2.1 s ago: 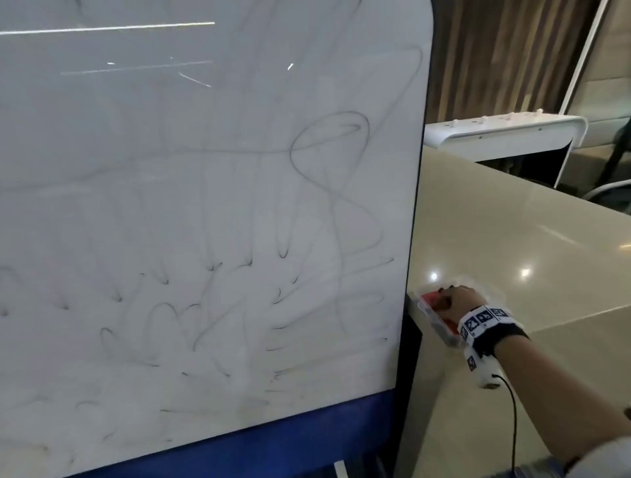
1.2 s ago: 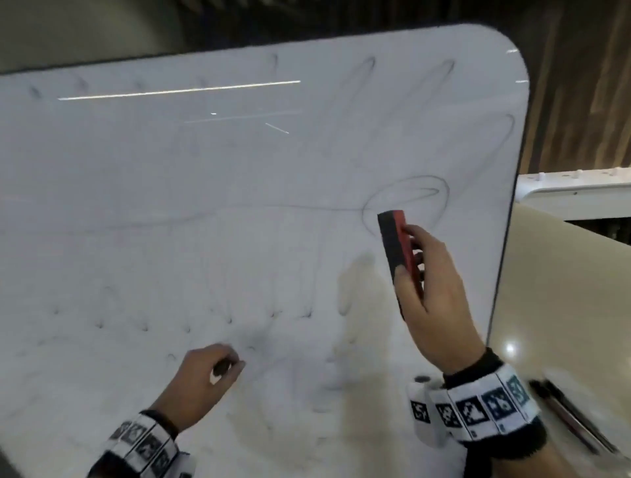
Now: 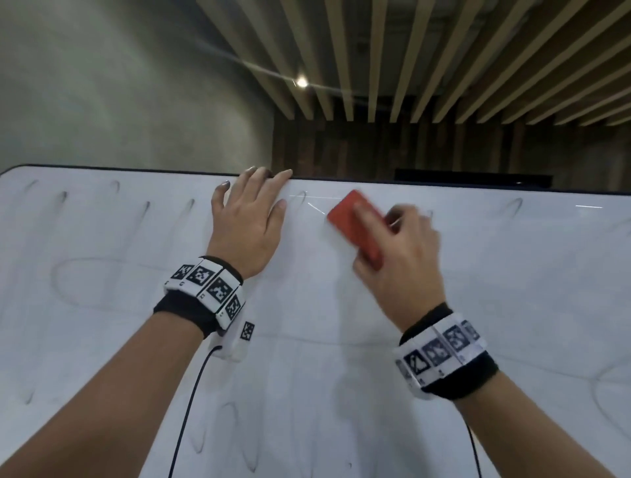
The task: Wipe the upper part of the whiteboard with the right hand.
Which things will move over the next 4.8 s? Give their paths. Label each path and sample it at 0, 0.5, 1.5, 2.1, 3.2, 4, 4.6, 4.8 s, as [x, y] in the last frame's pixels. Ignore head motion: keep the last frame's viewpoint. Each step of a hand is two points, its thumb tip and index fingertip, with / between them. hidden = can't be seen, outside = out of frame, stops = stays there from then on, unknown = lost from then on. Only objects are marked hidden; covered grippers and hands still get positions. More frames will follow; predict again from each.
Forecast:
red board eraser: [361, 226] [323, 270] [402, 245] [533, 219] [414, 302] [392, 330] [578, 239] [516, 265]
left hand: [276, 201]/[282, 174] [278, 203]/[282, 173] [287, 207]/[282, 175] [296, 196]/[280, 175] [348, 217]/[361, 178] [331, 218]/[357, 181] [429, 224]/[419, 187] [425, 231]/[418, 186]
right hand: [364, 258]/[365, 211] [339, 294]/[322, 255] [406, 272]/[408, 222] [508, 241]/[545, 197] [428, 329]/[410, 292] [409, 357]/[387, 318] [564, 265]/[588, 219] [527, 294]/[522, 246]

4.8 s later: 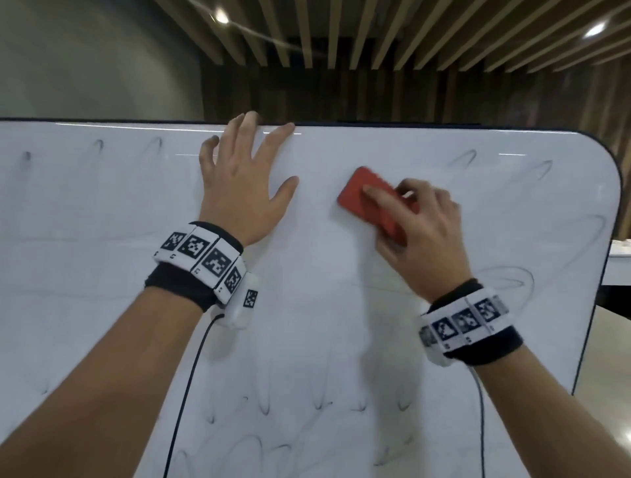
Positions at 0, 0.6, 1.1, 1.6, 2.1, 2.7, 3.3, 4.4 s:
red board eraser: [375, 202] [496, 169] [424, 220] [391, 253] [583, 223] [602, 273] [532, 258] [458, 284]
left hand: [291, 174]/[281, 127] [289, 172]/[280, 126] [294, 172]/[281, 128] [305, 177]/[291, 130] [406, 189]/[402, 133] [409, 192]/[402, 131] [413, 195]/[406, 132] [406, 198]/[402, 136]
right hand: [384, 228]/[378, 183] [475, 194]/[505, 150] [422, 246]/[430, 206] [401, 275]/[394, 243] [553, 233]/[595, 205] [575, 275]/[619, 261] [500, 270]/[538, 247] [464, 308]/[463, 274]

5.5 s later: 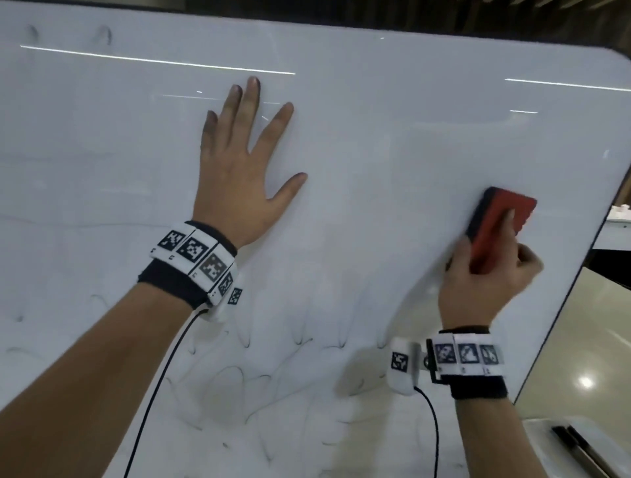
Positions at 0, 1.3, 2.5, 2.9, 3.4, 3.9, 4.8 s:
red board eraser: [499, 228] [521, 299] [477, 327] [400, 304] [336, 322] [313, 305] [280, 313]
left hand: [300, 168]/[281, 104] [322, 182]/[284, 115] [353, 201]/[330, 141] [341, 206]/[328, 147] [191, 186]/[165, 141] [182, 197]/[158, 148] [167, 217]/[164, 168]
right hand: [460, 239]/[501, 215] [490, 303]/[527, 292] [451, 337]/[480, 322] [385, 321]/[406, 299] [330, 345]/[335, 319] [314, 325]/[312, 302] [285, 330]/[274, 312]

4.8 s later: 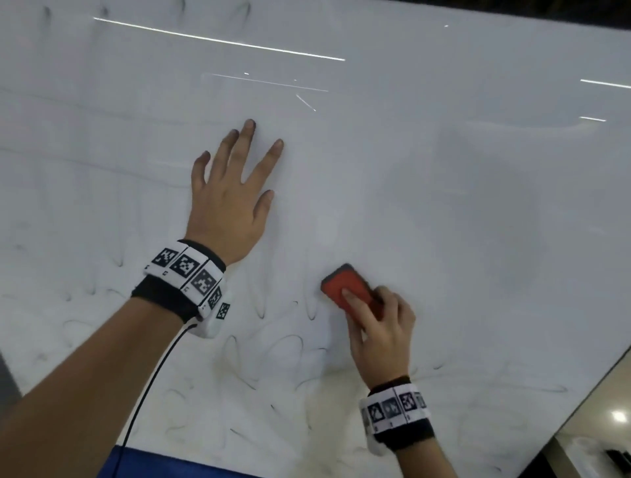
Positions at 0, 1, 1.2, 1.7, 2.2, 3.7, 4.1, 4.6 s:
red board eraser: [351, 293] [319, 263] [384, 205] [344, 189] [318, 125] [312, 288] [323, 305] [399, 313]
left hand: [265, 188]/[271, 141] [228, 176]/[239, 130] [234, 176]/[242, 131] [193, 186]/[222, 128] [195, 163]/[198, 122] [268, 219]/[267, 175] [277, 219]/[269, 178] [309, 229]/[272, 180]
right hand: [352, 309]/[348, 290] [332, 282]/[318, 265] [371, 224]/[380, 200] [334, 210]/[339, 186] [315, 153]/[314, 120] [319, 305]/[311, 291] [330, 323]/[322, 308] [388, 326]/[398, 310]

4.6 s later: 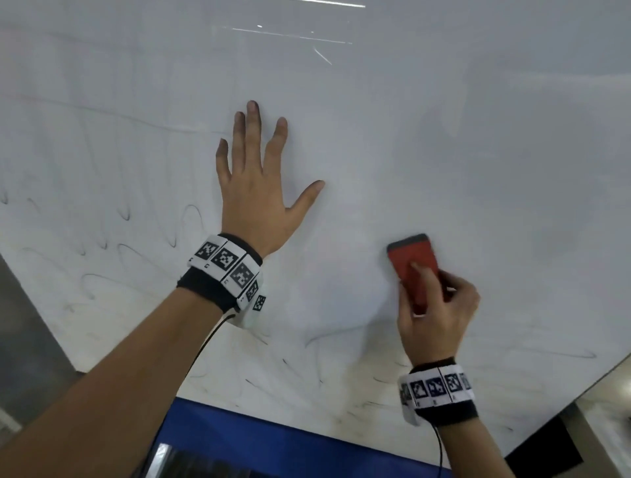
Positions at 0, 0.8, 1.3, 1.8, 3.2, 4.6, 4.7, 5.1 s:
red board eraser: [416, 271] [376, 326] [419, 324] [437, 329] [497, 345] [475, 366] [474, 368] [467, 398]
left hand: [319, 177]/[277, 121] [367, 232]/[372, 193] [393, 241]/[364, 196] [420, 254]/[411, 206] [415, 272]/[407, 222] [416, 283]/[402, 233] [415, 283]/[401, 233] [407, 285]/[400, 237]
right hand: [403, 285]/[415, 268] [392, 342]/[380, 327] [429, 340]/[428, 325] [442, 346]/[445, 331] [479, 350]/[509, 346] unknown

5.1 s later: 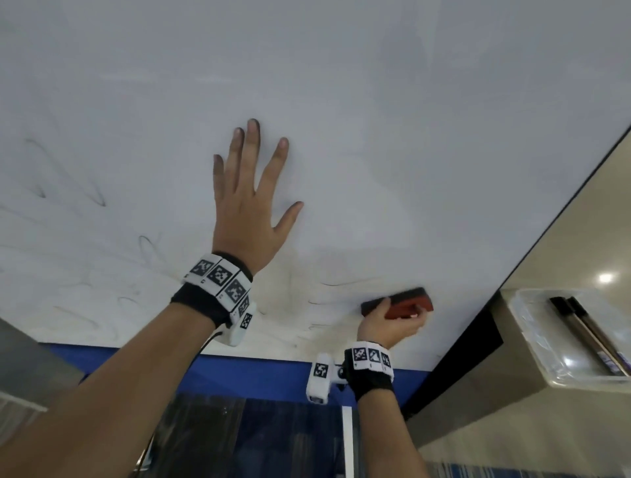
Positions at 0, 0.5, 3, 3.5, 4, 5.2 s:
red board eraser: [398, 305] [419, 312] hidden hidden [345, 305] [324, 359]
left hand: [299, 197]/[276, 141] [305, 204]/[293, 154] [325, 240]/[326, 201] [259, 214]/[259, 175] [249, 209]/[226, 164] [240, 204]/[212, 165]
right hand: [387, 302]/[417, 304] [411, 308]/[438, 313] unknown

